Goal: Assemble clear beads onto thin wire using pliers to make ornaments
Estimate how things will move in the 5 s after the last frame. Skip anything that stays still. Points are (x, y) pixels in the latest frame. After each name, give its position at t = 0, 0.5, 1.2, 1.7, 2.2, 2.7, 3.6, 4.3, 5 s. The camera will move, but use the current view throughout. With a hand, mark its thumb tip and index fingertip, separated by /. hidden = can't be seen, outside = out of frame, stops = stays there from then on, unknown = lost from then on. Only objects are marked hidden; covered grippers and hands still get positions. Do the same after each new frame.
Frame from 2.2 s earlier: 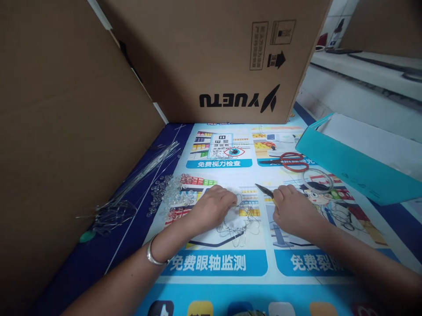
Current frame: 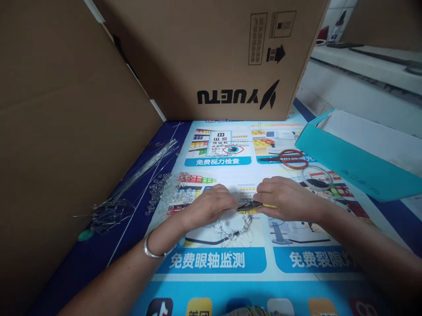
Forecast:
yellow-handled pliers: (256, 205) (256, 205) (259, 200) (258, 199) (265, 194) (261, 199) (263, 193) (270, 184) (294, 211)
clear bead and wire ornament: (235, 223) (234, 224) (234, 222) (232, 221) (227, 220) (225, 225) (225, 224) (229, 212) (234, 200)
thin bent piece of wire: hidden hidden hidden hidden (243, 195) (238, 201) (242, 195) (248, 187) (270, 217)
left hand: (231, 207)/(236, 212) (231, 208)/(236, 212) (230, 205)/(236, 209) (230, 204)/(234, 207) (227, 204)/(228, 209) (224, 209)/(226, 213) (227, 211)/(228, 214) (229, 200)/(230, 203) (231, 191)/(233, 191)
right hand: (260, 211)/(259, 203) (260, 211)/(262, 205) (265, 207)/(261, 200) (264, 205)/(260, 196) (270, 201)/(268, 194) (266, 205)/(267, 198) (269, 200)/(268, 192) (275, 191)/(275, 184) (301, 216)/(293, 207)

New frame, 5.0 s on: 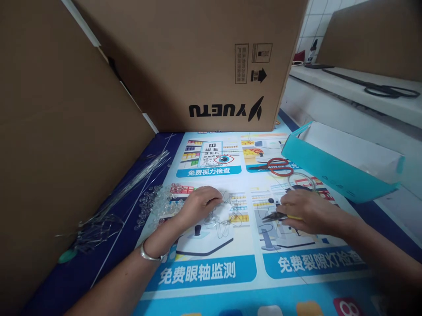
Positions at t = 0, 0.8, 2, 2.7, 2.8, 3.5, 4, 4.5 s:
yellow-handled pliers: (280, 216) (270, 203) (283, 212) (282, 250) (280, 248) (268, 206) (262, 203) (254, 205)
thin bent piece of wire: (259, 223) (254, 210) (267, 226) (263, 254) (260, 255) stops
left hand: (221, 200)/(223, 200) (222, 203)/(223, 194) (220, 201)/(221, 194) (221, 201)/(223, 196) (221, 200)/(223, 196) (209, 193)/(216, 193) (209, 202)/(215, 198) (210, 205)/(214, 202)
right hand: (286, 220)/(279, 212) (274, 213)/(269, 201) (290, 217)/(281, 208) (295, 256)/(280, 247) (294, 257)/(279, 250) (274, 213)/(267, 203) (260, 205)/(254, 194) (245, 204)/(238, 201)

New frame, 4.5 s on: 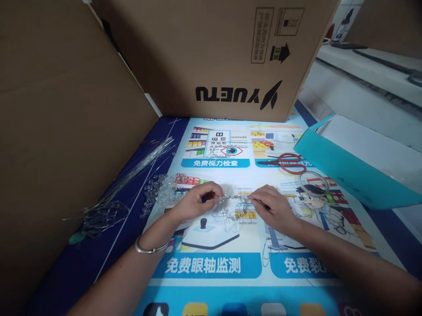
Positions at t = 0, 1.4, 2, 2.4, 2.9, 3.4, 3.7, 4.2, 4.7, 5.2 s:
left hand: (218, 201)/(222, 199) (216, 198)/(225, 199) (221, 202)/(232, 197) stops
right hand: (255, 203)/(248, 200) (256, 214)/(245, 203) (260, 201)/(252, 194) (255, 200)/(248, 195) (255, 202)/(246, 196) (253, 205)/(242, 200) (250, 206)/(239, 202) (244, 206)/(236, 201) (241, 206)/(237, 205) (243, 208)/(238, 209)

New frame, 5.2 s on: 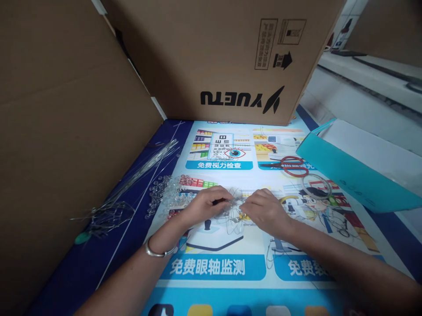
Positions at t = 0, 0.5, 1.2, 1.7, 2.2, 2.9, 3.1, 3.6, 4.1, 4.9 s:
left hand: (228, 203)/(235, 200) (226, 205)/(242, 205) (228, 213)/(239, 213) (233, 214)/(243, 210) (233, 213)/(242, 209) (217, 193)/(233, 192) (218, 194)/(236, 195) (209, 196)/(227, 200) (204, 206)/(219, 209) (215, 225)/(230, 223)
right hand: (247, 210)/(242, 211) (243, 211)/(241, 212) (261, 202)/(257, 201) (267, 208)/(262, 209) (263, 211)/(250, 205) stops

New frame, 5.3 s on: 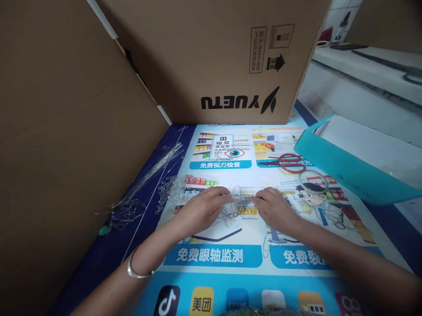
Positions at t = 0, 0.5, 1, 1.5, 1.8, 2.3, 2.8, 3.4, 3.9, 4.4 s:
clear bead and wire ornament: (236, 206) (239, 205) (241, 205) (239, 200) (235, 186) (217, 170) (210, 164) (210, 151) (223, 150) (225, 149)
clear bead and wire ornament: hidden hidden hidden hidden hidden hidden (233, 166) (221, 172) (226, 206) (225, 205)
left hand: (220, 206)/(234, 201) (227, 204)/(243, 209) (233, 208)/(244, 212) (227, 199)/(240, 204) (224, 185)/(236, 189) (215, 168)/(223, 170) (204, 164)/(212, 166) (204, 149)/(211, 150) (220, 146)/(228, 147) (220, 147)/(232, 142)
right hand: (260, 205)/(248, 199) (259, 205)/(250, 201) (259, 204)/(251, 201) (258, 205)/(250, 201) (259, 205)/(250, 200) (259, 205)/(250, 202) (242, 174)/(237, 169) (226, 179)/(222, 171) (228, 230)/(223, 218) (228, 231)/(223, 219)

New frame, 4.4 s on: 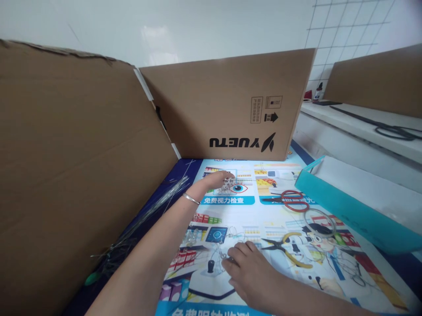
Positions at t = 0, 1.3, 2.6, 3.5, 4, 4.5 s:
clear bead and wire ornament: (228, 248) (223, 260) (226, 263) (231, 258) (231, 258) (233, 253)
left hand: (224, 182)/(235, 178) (210, 241)/(216, 237) (214, 244)/(221, 240) (211, 244)/(215, 238) (210, 249)/(217, 244) (220, 264)/(229, 247)
right hand: (231, 285)/(226, 267) (238, 290)/(231, 275) (244, 297)/(231, 274) outside/(269, 314) outside/(266, 305) (255, 259)/(241, 251)

